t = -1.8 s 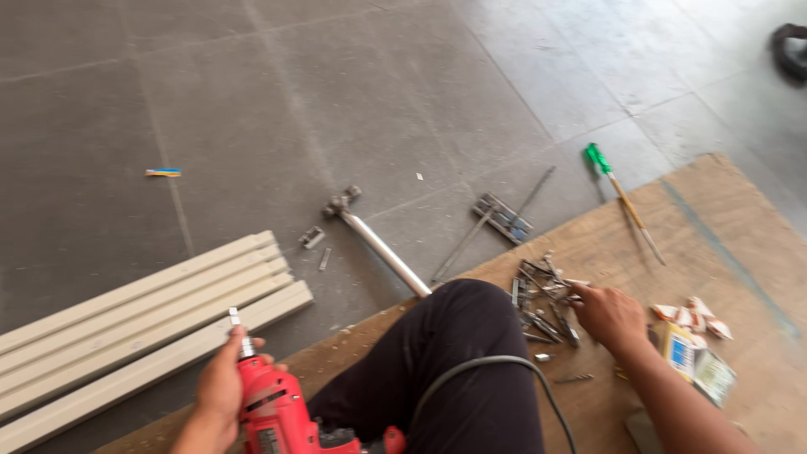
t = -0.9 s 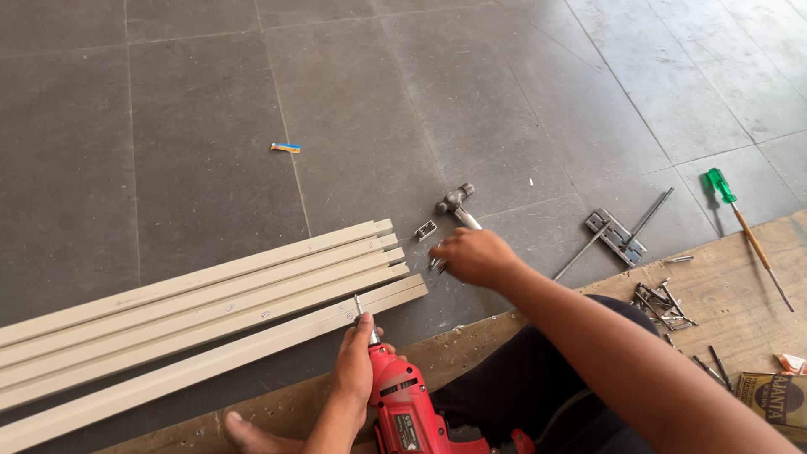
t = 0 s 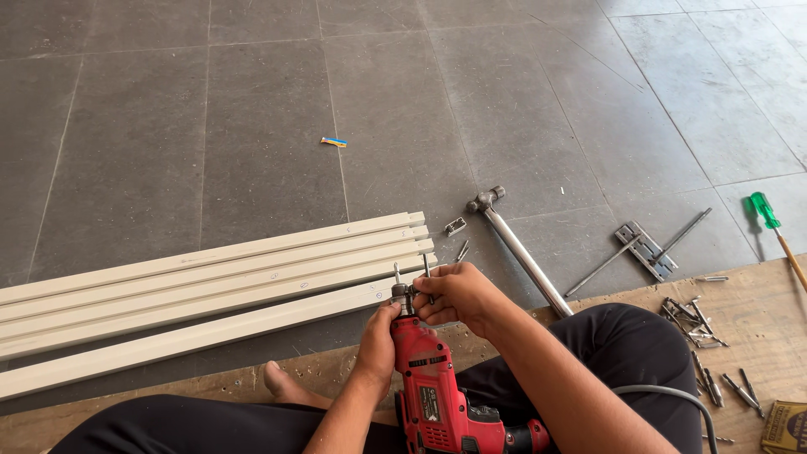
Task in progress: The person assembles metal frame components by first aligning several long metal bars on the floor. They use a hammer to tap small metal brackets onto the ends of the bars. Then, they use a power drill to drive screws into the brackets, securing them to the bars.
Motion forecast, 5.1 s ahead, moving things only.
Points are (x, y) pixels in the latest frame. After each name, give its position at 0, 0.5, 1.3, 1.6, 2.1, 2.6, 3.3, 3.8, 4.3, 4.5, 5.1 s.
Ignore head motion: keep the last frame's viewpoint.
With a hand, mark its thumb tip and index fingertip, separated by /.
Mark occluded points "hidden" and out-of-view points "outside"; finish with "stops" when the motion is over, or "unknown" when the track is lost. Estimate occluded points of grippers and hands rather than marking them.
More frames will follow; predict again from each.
T-shaped chuck key: (425, 282) (417, 293) hidden hidden hidden (416, 312) (426, 292) (410, 289) (413, 294) (414, 296) (419, 302)
left hand: (393, 304)/(418, 306) (402, 307)/(417, 297) (396, 305)/(418, 313) (393, 308)/(415, 311) (409, 305)/(411, 307) (400, 303)/(420, 311) (413, 309)/(394, 321) (408, 311)/(401, 309) (410, 314)/(407, 317) (401, 306)/(406, 305) (387, 305)/(409, 294)
right hand: (419, 279)/(419, 290) (408, 244)/(422, 280) (398, 254)/(414, 282) (409, 319)/(414, 304) (426, 262)/(415, 279) (394, 286)/(393, 300) (418, 284)/(411, 272) (400, 282)/(405, 275) (388, 256)/(404, 281) (387, 245)/(407, 277) (417, 265)/(418, 282)

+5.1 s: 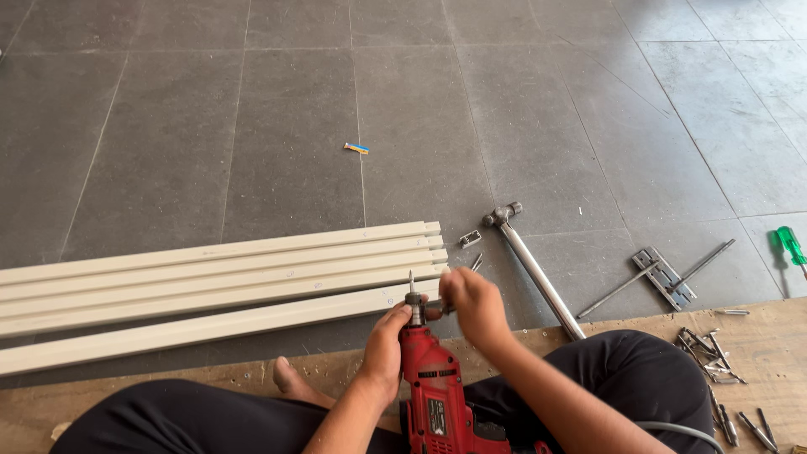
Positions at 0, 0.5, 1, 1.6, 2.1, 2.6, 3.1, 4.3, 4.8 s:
T-shaped chuck key: (438, 308) hidden hidden (450, 243) (588, 305) (590, 293) stops
bright silver bit: (411, 281) (418, 279) (410, 282) (451, 225) (579, 262) (570, 266) stops
short steel drill bit: (478, 262) (478, 262) (478, 262) (478, 262) (478, 262) (479, 261) (480, 253) (472, 216) (474, 213)
short dark drill bit: (474, 262) (474, 262) (474, 262) (474, 262) (474, 262) (475, 264) (479, 255) (471, 222) (474, 219)
left hand: (405, 308)/(427, 300) (413, 310)/(433, 317) (423, 308)/(421, 314) (413, 303)/(436, 308) (414, 302)/(419, 321) (413, 304)/(418, 324) (417, 305)/(420, 322) (423, 308)/(429, 333) (423, 308)/(429, 331)
right hand: (437, 272)/(437, 289) (412, 294)/(409, 306) (396, 300)/(417, 310) (448, 228)/(443, 241) (573, 263)/(593, 271) (476, 266)/(477, 263) (477, 263)/(481, 259) (471, 235)/(461, 232) (472, 233)/(465, 230)

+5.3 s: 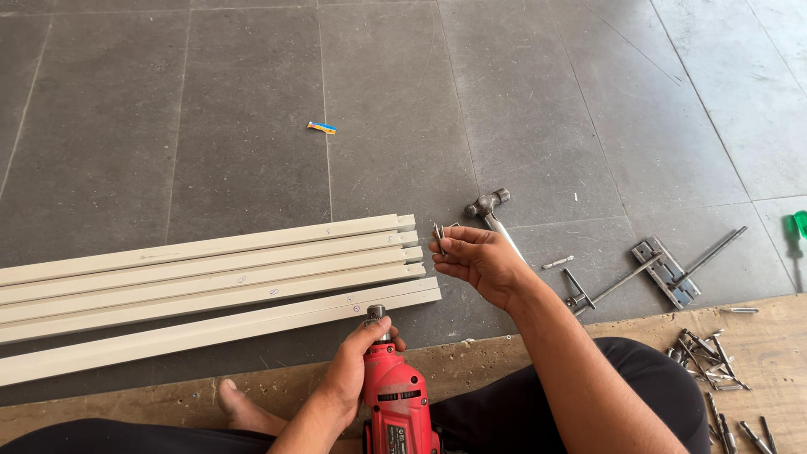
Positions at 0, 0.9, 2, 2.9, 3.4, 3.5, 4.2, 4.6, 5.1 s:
red power drill: (397, 402) (396, 406) (405, 421) (402, 419) (397, 414) stops
short steel drill bit: (439, 238) hidden (365, 293) (362, 301) (356, 303) (356, 310) stops
short dark drill bit: (443, 237) (455, 260) hidden hidden (442, 259) stops
left hand: (384, 318)/(395, 337) (382, 320)/(393, 336) (384, 329)/(392, 324) (369, 331)/(395, 329) (391, 354)/(381, 337) (371, 362)/(378, 343) (402, 384)/(384, 359) (343, 362)/(388, 333) (336, 353)/(383, 348)
right hand: (446, 239)/(438, 237) (462, 269)/(464, 245) (373, 290)/(365, 269) (370, 298)/(364, 282) (366, 302)/(357, 284) (369, 299)/(359, 280) stops

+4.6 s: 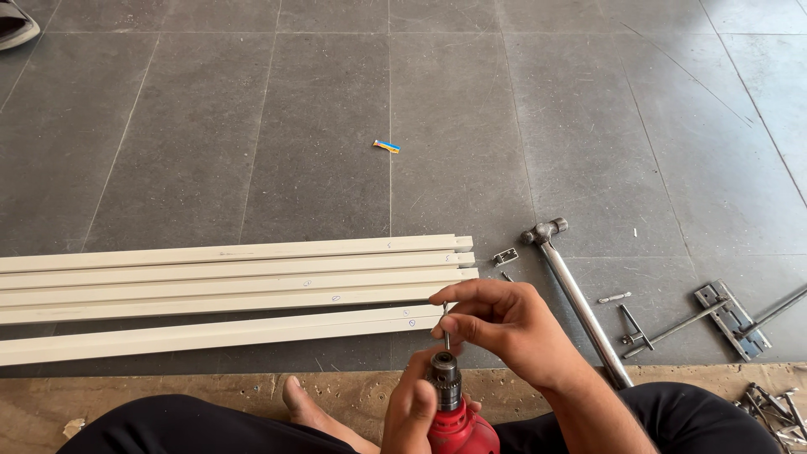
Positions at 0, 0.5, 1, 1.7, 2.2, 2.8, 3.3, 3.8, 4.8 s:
short steel drill bit: (446, 325) (446, 328) (433, 314) (429, 312) (429, 320) (430, 322) (438, 318) (428, 326) (429, 322)
left hand: (415, 379)/(452, 354) (404, 368)/(445, 368) (423, 352)/(437, 349) (403, 336)/(439, 344) (426, 345)/(446, 346) (409, 348)/(442, 349) (436, 360)/(430, 354) (435, 359)/(429, 355) (404, 341)/(445, 345)
right hand: (449, 321)/(436, 301) (449, 322)/(436, 302) (435, 319)/(424, 299) (429, 307)/(422, 293) (428, 302)/(421, 299) (426, 305)/(421, 302) (431, 296)/(424, 294) (426, 304)/(421, 301) (425, 305)/(423, 306)

